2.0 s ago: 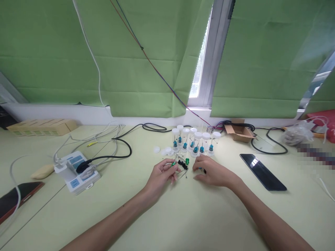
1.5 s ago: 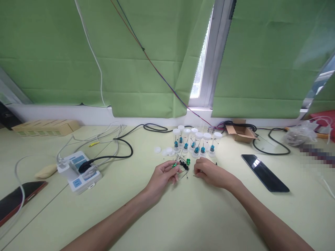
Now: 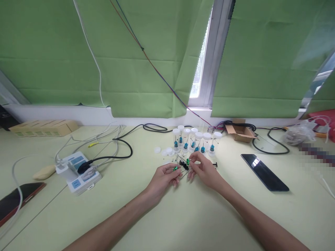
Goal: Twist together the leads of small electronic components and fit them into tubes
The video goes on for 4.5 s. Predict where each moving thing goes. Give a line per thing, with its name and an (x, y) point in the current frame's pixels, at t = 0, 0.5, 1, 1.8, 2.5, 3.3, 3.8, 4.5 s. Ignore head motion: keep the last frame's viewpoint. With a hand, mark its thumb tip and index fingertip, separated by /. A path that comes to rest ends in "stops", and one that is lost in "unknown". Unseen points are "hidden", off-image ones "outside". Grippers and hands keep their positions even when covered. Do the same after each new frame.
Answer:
thin silver metal tube: (191, 162) (186, 165) (184, 163) (182, 161) (183, 159) (184, 167) (183, 167) (182, 165)
left hand: (183, 170)/(182, 169) (184, 170)/(182, 169) (183, 170)/(182, 169) (183, 170)/(182, 169) (179, 163)/(182, 169) (180, 165)/(182, 172) stops
right hand: (189, 161)/(190, 161) (188, 163)/(186, 165) (190, 164)/(185, 159) (191, 162)/(185, 160) (191, 158)/(187, 162) (188, 161)/(184, 167) (187, 161)/(183, 168) (186, 162)/(181, 168)

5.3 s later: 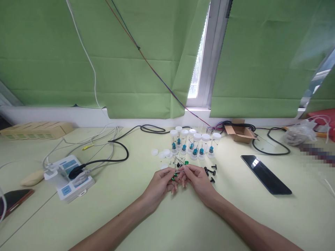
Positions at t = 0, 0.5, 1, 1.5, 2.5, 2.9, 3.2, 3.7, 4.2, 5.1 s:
right hand: (184, 166)/(177, 172) (182, 170)/(174, 172) (181, 174)/(173, 174) (180, 175)/(172, 174) (180, 175)/(171, 174) (180, 176)/(171, 174) (180, 176)/(171, 175) (181, 177)/(171, 175) (180, 178)/(171, 175) (180, 175)/(179, 188)

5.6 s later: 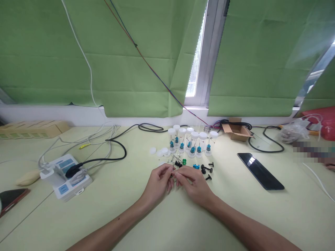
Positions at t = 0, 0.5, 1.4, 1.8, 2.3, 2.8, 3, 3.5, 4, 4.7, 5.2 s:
left hand: (175, 166)/(176, 174) (174, 166)/(176, 170) (174, 165)/(176, 173) (176, 166)/(176, 175) (176, 167)/(176, 174) (176, 168)/(178, 171) (175, 168)/(177, 166) (177, 169)/(178, 166) (178, 171)/(180, 168) stops
right hand: (178, 173)/(175, 184) (178, 174)/(174, 184) (177, 177)/(170, 181) (177, 176)/(174, 186) (178, 175)/(175, 185) (180, 171)/(174, 175) (181, 170)/(176, 175) (183, 165)/(179, 172) (185, 164)/(179, 167) (184, 162)/(182, 170) (185, 161)/(187, 175)

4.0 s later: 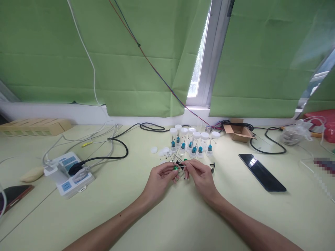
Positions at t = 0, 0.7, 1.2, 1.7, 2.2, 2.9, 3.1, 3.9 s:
right hand: (187, 164)/(181, 166) (186, 162)/(184, 170) (186, 160)/(189, 174) (186, 160)/(189, 175) (186, 161)/(186, 164) (186, 161)/(188, 167) (186, 161)/(189, 168) (185, 161)/(192, 172)

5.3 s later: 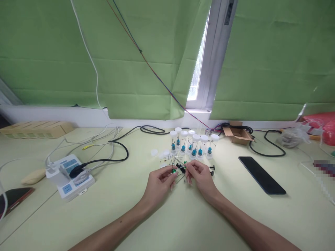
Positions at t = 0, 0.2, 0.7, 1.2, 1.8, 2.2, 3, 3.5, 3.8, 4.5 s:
right hand: (187, 163)/(186, 170) (187, 163)/(187, 170) (188, 162)/(189, 172) (187, 161)/(194, 175) (186, 163)/(185, 166) (186, 164)/(187, 170) (186, 166)/(191, 175) (187, 161)/(190, 173) (186, 163)/(183, 166) (186, 164)/(187, 175)

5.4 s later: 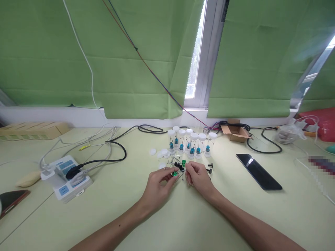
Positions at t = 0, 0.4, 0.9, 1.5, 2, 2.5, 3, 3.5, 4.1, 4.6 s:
green component with thin lead: (175, 174) (174, 173) (172, 170) (172, 171) (171, 168) (172, 170) (173, 173) (174, 173) (171, 169) (172, 170)
right hand: (184, 162)/(188, 176) (184, 161)/(186, 174) (183, 163)/(184, 167) (183, 163)/(187, 173) (184, 162)/(183, 166) (184, 163)/(186, 171) (184, 162)/(188, 172) (184, 162)/(189, 173) (184, 163)/(181, 163) (183, 163)/(184, 167)

